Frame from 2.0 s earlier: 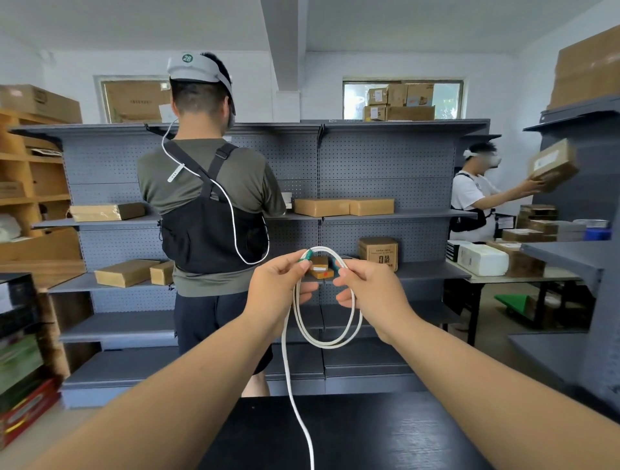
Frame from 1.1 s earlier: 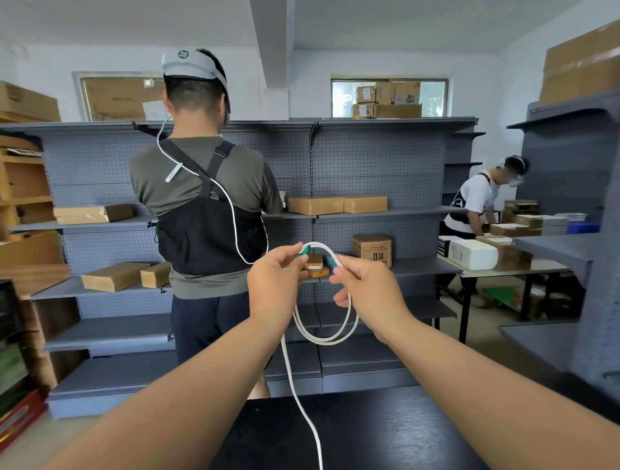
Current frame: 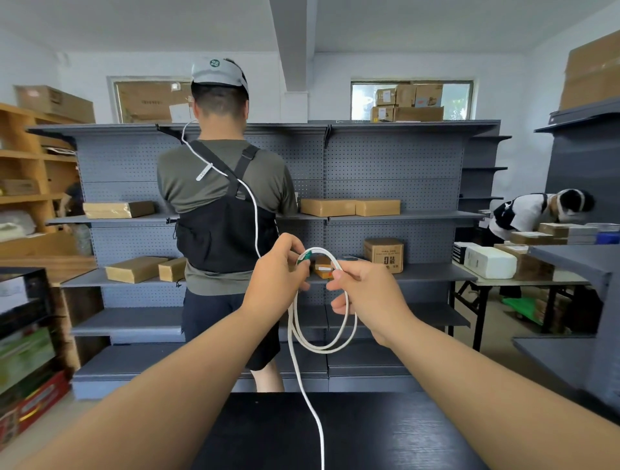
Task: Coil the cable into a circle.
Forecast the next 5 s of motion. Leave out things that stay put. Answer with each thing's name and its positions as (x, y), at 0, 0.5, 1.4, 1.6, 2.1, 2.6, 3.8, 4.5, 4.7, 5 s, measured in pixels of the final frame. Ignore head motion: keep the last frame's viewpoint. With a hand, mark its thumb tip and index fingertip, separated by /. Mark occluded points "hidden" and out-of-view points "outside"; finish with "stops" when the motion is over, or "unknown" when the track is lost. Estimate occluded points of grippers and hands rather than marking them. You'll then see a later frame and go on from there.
white cable with green connector: (323, 301) (318, 307) (317, 297) (320, 299) (326, 304) (326, 310) (333, 312) (323, 303) (322, 306) (320, 311)
left hand: (306, 260)/(305, 257) (302, 268)/(292, 264) (297, 244)/(296, 251) (301, 249)/(302, 247) (310, 262)/(320, 251) (308, 258)/(310, 264) (292, 248)/(310, 263) (306, 261)/(314, 265) (316, 261)/(326, 264) (323, 264)/(332, 267)
right hand: (336, 269)/(328, 257) (332, 272)/(323, 267) (333, 268)/(324, 258) (335, 270)/(324, 260) (343, 277)/(330, 271) (344, 278)/(331, 273) (354, 272)/(339, 273) (347, 274)/(339, 265) (338, 257)/(338, 238) (332, 269)/(324, 258)

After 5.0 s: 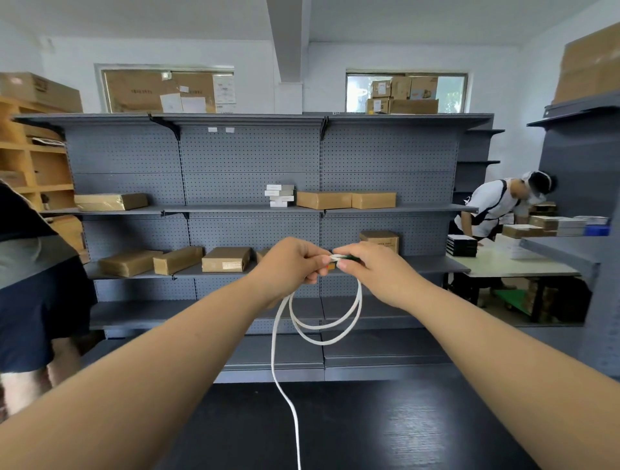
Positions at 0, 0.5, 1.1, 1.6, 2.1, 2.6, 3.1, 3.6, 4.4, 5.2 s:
white cable with green connector: (325, 300) (340, 299) (335, 280) (329, 290) (333, 284) (352, 275) (372, 263) (375, 271) (333, 261) (343, 277)
left hand: (327, 254)/(336, 258) (325, 262)/(336, 269) (313, 246)/(325, 255) (326, 247)/(328, 255) (324, 273)/(321, 277) (323, 273)/(321, 282) (331, 252)/(347, 264) (365, 258)/(364, 259) (316, 223)/(323, 238) (328, 270)/(331, 274)
right hand: (336, 259)/(327, 249) (352, 248)/(346, 241) (370, 252)/(360, 254) (334, 263)/(338, 260) (346, 252)/(351, 261) (369, 244)/(370, 248) (402, 234)/(401, 246) (406, 247)/(396, 257) (355, 241)/(352, 235) (357, 234)/(349, 244)

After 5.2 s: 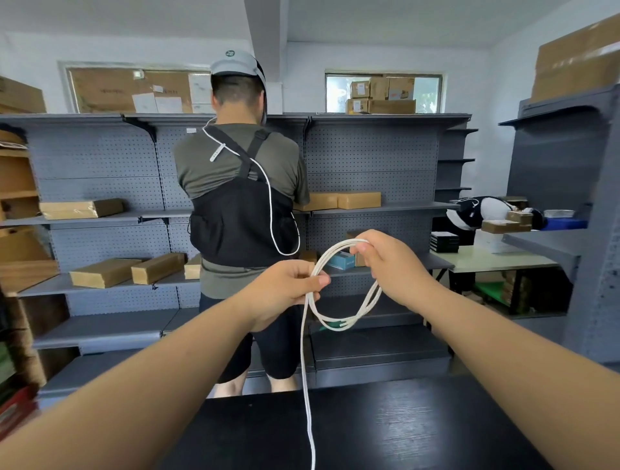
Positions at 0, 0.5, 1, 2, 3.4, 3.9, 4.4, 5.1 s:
white cable with green connector: (344, 285) (372, 277) (369, 289) (349, 269) (357, 306) (344, 290) (337, 292) (361, 278)
left hand: (328, 278)/(331, 282) (347, 266)/(355, 279) (351, 261)/(348, 282) (324, 266)/(334, 269) (345, 273)/(346, 281) (323, 263)/(326, 279) (332, 264)/(325, 270) (329, 263)/(337, 271)
right hand: (358, 239)/(349, 249) (400, 237)/(386, 247) (397, 264)/(383, 260) (377, 234)/(370, 243) (360, 257)/(352, 252) (369, 252)/(358, 249) (348, 258)/(343, 259) (383, 237)/(377, 243)

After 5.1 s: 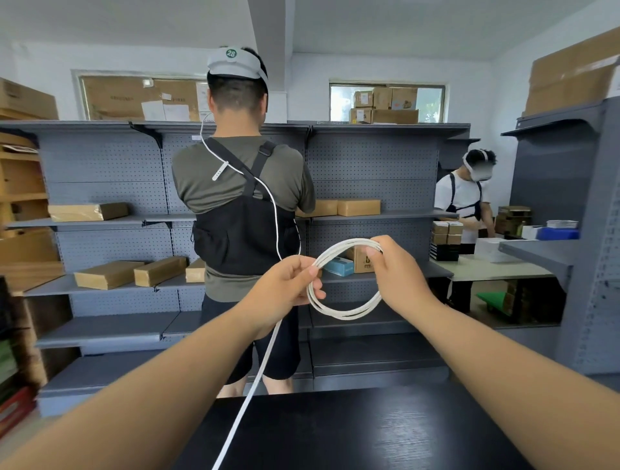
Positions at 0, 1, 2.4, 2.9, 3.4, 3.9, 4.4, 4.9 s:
white cable with green connector: (346, 280) (329, 307) (332, 299) (344, 303) (337, 334) (338, 311) (329, 301) (325, 312)
left hand: (316, 265)/(323, 273) (321, 274)/(325, 262) (316, 281)/(319, 276) (323, 272)/(329, 283) (329, 298)/(326, 307) (312, 311)/(319, 305) (309, 271)/(307, 278) (312, 278)/(307, 289)
right hand: (368, 242)/(363, 247) (337, 279)/(341, 285) (354, 267)/(350, 271) (370, 274)/(361, 279) (353, 291)/(341, 288) (355, 276)/(346, 276) (348, 271)/(346, 272) (339, 278)/(340, 279)

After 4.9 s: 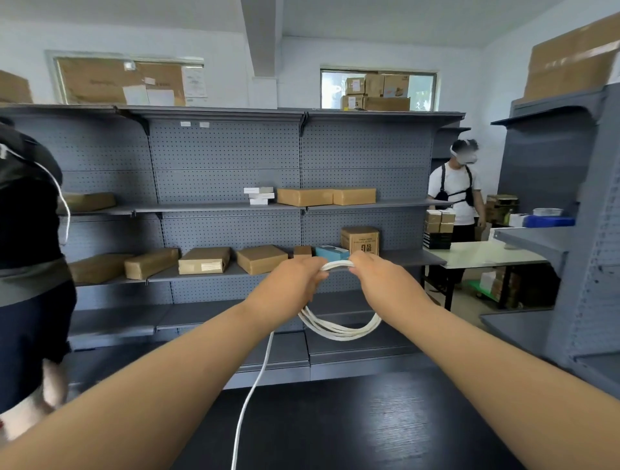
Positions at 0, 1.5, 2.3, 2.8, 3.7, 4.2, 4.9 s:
white cable with green connector: (339, 301) (360, 300) (329, 296) (336, 300) (364, 300) (355, 311) (331, 295)
left hand: (326, 268)/(321, 278) (348, 284)/(354, 282) (322, 256)/(322, 265) (328, 267)/(334, 271) (348, 267)/(346, 269) (332, 293)/(338, 298) (305, 270)/(316, 279)
right hand: (352, 267)/(353, 268) (373, 263)/(374, 272) (342, 263)/(338, 245) (347, 261)/(345, 261) (381, 267)/(375, 253) (360, 270)/(362, 273) (351, 256)/(349, 261)

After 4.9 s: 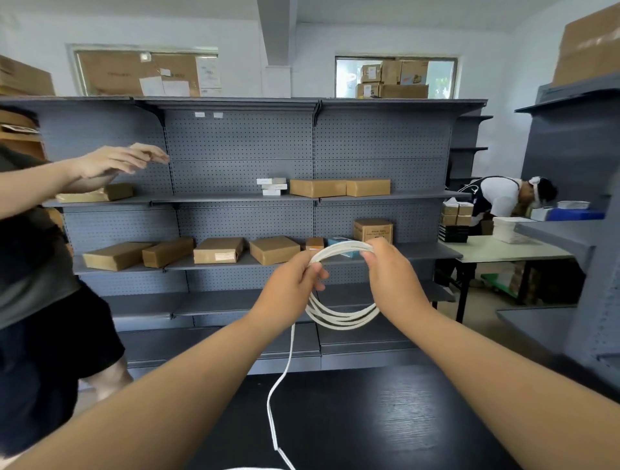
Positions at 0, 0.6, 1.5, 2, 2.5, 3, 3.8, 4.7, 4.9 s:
white cable with green connector: (343, 286) (357, 293) (366, 292) (341, 286) (327, 297) (360, 276) (366, 304) (342, 269) (338, 275)
left hand: (316, 259)/(328, 269) (348, 253)/(348, 256) (347, 269)/(351, 271) (328, 245)/(325, 255) (323, 259)/(321, 265) (334, 249)/(340, 256) (364, 270)/(363, 273) (317, 245)/(325, 251) (316, 244)/(318, 248)
right hand: (364, 247)/(362, 252) (370, 264)/(371, 261) (384, 255)/(381, 265) (361, 251)/(357, 253) (341, 252)/(341, 257) (390, 244)/(380, 246) (374, 265)/(370, 266) (369, 247)/(361, 248) (358, 246)/(357, 240)

